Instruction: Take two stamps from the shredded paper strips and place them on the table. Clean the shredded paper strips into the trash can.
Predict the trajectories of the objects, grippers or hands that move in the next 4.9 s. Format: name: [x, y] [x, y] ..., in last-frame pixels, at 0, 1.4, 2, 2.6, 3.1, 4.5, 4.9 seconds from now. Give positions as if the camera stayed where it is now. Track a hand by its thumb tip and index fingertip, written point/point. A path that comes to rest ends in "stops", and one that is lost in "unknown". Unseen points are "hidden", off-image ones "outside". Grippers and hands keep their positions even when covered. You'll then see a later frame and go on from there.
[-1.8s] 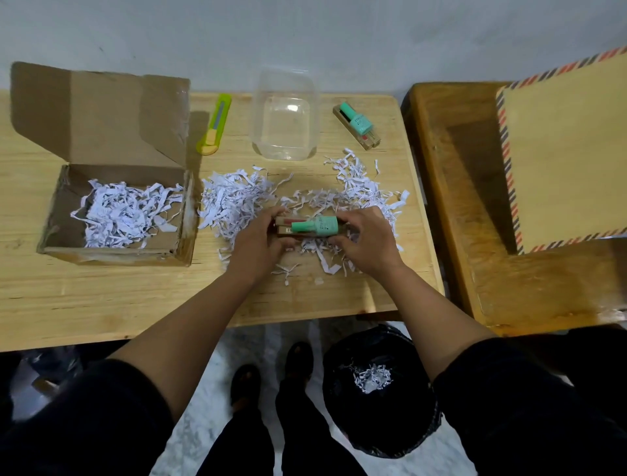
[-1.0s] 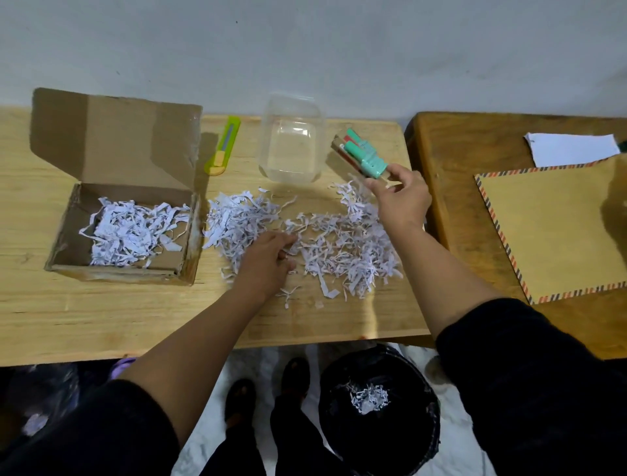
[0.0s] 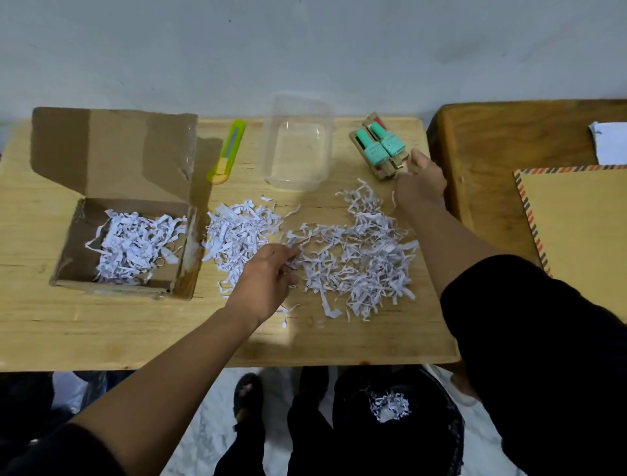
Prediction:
pile of shredded white paper: [315, 250] [313, 238] [325, 246] [460, 328] [456, 444] [382, 410] [382, 410]
left hand: [290, 274]/[296, 249] [296, 288]/[293, 229] [296, 263]/[307, 240] [434, 413]/[481, 395] outside [378, 359]/[367, 302] [261, 312]/[245, 275]
right hand: [410, 176]/[420, 150] [301, 293]/[324, 222] [318, 273]/[326, 244] [462, 441]/[498, 396] outside [430, 403]/[476, 347] [276, 348]/[328, 293]

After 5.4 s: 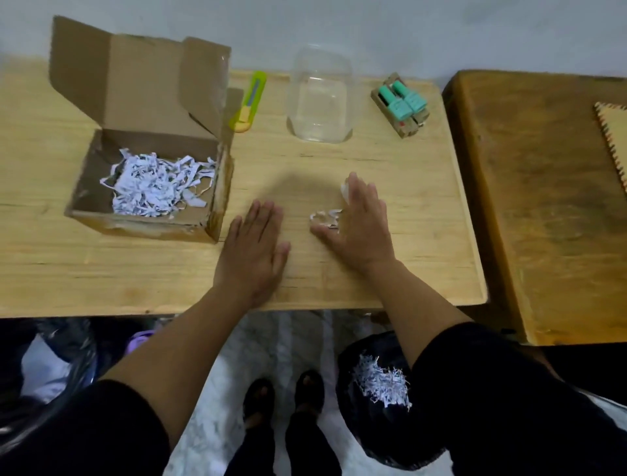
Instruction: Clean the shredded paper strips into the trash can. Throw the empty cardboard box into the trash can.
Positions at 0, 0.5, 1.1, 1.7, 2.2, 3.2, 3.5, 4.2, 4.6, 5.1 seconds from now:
few small white paper scraps: [328, 217] [341, 239] [335, 241] [376, 257] [490, 368] hidden hidden hidden hidden hidden
left hand: [287, 242]/[277, 208] [289, 243]/[278, 206] [317, 247]/[308, 212] [327, 253]/[319, 218] [426, 300]/[428, 265] [434, 300]/[429, 261] [476, 217]/[454, 172] [120, 118]/[88, 67] [112, 194]/[73, 133] [124, 233]/[93, 158]
right hand: [311, 222]/[352, 174] [335, 236]/[337, 212] [331, 252]/[332, 225] [384, 261]/[379, 255] [493, 379]/[501, 369] [504, 364]/[548, 337] [562, 273]/[625, 221] [246, 120]/[288, 53] [151, 200]/[217, 141] [155, 230]/[221, 166]

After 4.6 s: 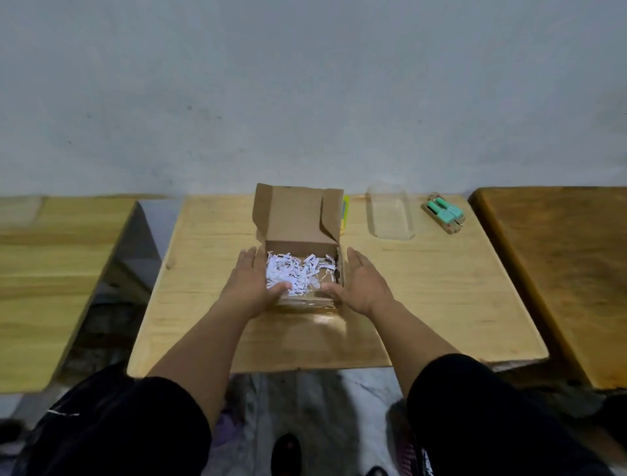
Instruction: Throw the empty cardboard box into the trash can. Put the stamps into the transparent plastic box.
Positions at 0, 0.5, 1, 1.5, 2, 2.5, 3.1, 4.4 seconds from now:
open cardboard box: [301, 253] [299, 253] [360, 228] outside outside outside outside hidden
left hand: [289, 282]/[261, 245] [291, 308]/[266, 259] [339, 286]/[320, 221] [566, 429]/[547, 330] outside/[576, 474] outside/[518, 450] outside [405, 217]/[383, 180]
right hand: [321, 285]/[351, 247] [311, 304]/[345, 261] [360, 294]/[410, 248] [598, 458]/outside outside outside outside [449, 221]/[465, 195]

